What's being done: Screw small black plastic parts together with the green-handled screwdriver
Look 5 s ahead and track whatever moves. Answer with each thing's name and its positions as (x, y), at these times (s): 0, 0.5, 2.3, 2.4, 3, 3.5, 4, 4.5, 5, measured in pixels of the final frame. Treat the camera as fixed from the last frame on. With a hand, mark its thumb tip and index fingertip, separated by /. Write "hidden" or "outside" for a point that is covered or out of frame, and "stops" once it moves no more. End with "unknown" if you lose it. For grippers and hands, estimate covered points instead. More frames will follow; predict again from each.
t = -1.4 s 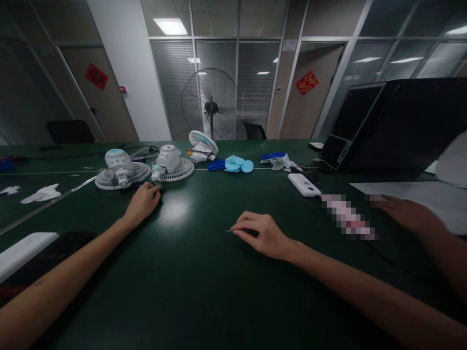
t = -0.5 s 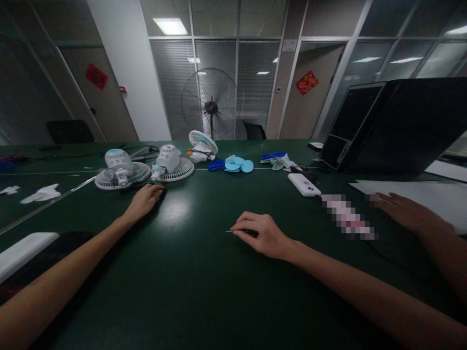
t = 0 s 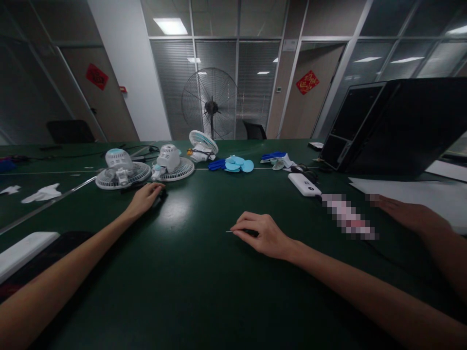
small black plastic part: (160, 197) (164, 196) hidden (163, 194) (163, 194) (160, 194) (209, 214) (222, 231) (222, 232)

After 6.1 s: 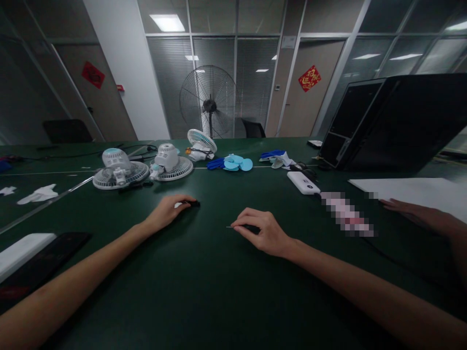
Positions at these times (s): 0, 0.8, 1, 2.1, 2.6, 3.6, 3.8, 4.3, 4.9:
small black plastic part: (195, 204) (157, 192) (157, 192) (157, 193) (157, 193) (159, 194) stops
left hand: (189, 206)/(196, 203) (148, 191)/(146, 188) (146, 189)/(144, 184) (158, 191)/(156, 189) stops

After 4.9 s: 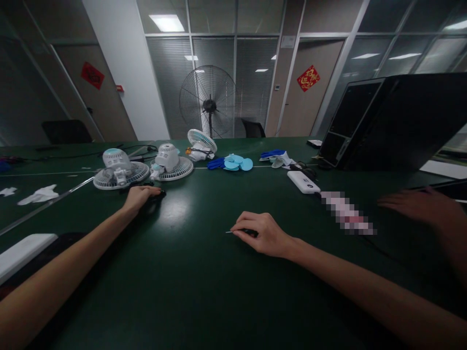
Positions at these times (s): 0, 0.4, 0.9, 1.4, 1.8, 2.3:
small black plastic part: (161, 194) (161, 195) (204, 214) (221, 231) (223, 231) (225, 232)
left hand: (160, 193)/(160, 191) (158, 193)/(159, 191) (204, 214)/(204, 213) (222, 234)/(226, 230) (222, 236)/(227, 226) (223, 238)/(228, 227)

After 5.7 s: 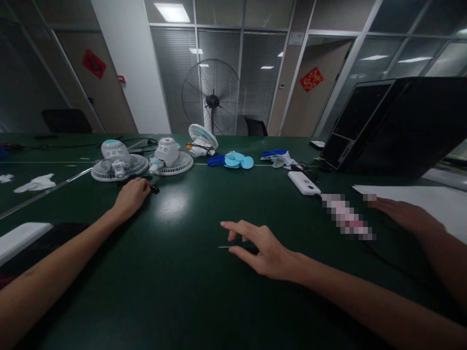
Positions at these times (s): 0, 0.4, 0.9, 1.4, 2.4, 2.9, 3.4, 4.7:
green-handled screwdriver: (242, 247) (240, 248) (240, 249) (241, 250) (239, 251) (245, 253) (249, 228) (239, 221)
small black plastic part: (155, 190) (155, 190) (155, 190) (155, 190) (152, 189) (170, 196) (190, 203) (217, 229)
right hand: (234, 252)/(222, 224) (230, 253)/(218, 227) (230, 254)/(217, 230) (230, 255)/(216, 234) (231, 255)/(218, 241) (239, 259)/(225, 243) (238, 232)/(233, 227) (230, 226)/(223, 221)

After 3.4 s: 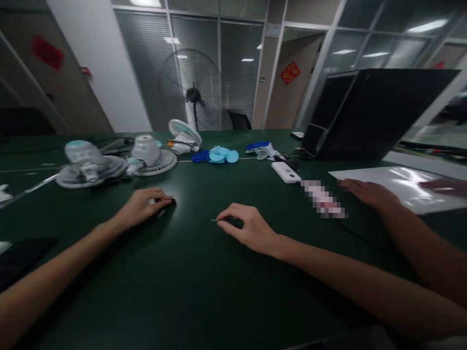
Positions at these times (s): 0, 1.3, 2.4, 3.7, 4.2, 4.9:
green-handled screwdriver: (231, 221) (221, 214) (230, 212) (230, 215) stops
small black plastic part: (170, 202) (200, 226) (199, 224) (137, 189) stops
left hand: (171, 202)/(171, 202) (199, 231)/(206, 215) (191, 228)/(198, 226) (133, 184)/(135, 179) (138, 185)/(138, 184) (138, 187)/(138, 187)
right hand: (220, 225)/(216, 221) (212, 220)/(205, 216) (222, 215)/(215, 212) (222, 218)/(216, 214) stops

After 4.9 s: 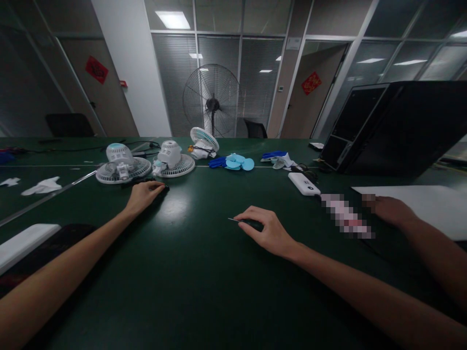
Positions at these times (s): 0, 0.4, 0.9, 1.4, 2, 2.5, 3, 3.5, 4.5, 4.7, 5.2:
small black plastic part: (165, 189) (164, 189) (165, 192) (165, 194) (167, 188) (214, 214) (224, 229) stops
left hand: (165, 187)/(165, 187) (162, 188)/(165, 186) (168, 190)/(165, 189) (169, 191)/(167, 191) (168, 189)/(170, 186) (207, 216)/(218, 213) (219, 233)/(225, 226) stops
right hand: (241, 225)/(234, 220) (242, 225)/(234, 220) (241, 226)/(234, 221) (241, 227)/(234, 221) (241, 227)/(234, 222) (242, 223)/(236, 219) (242, 231)/(235, 229) (240, 227)/(231, 223) (241, 230)/(234, 228) (238, 232)/(229, 228) (238, 232)/(229, 228)

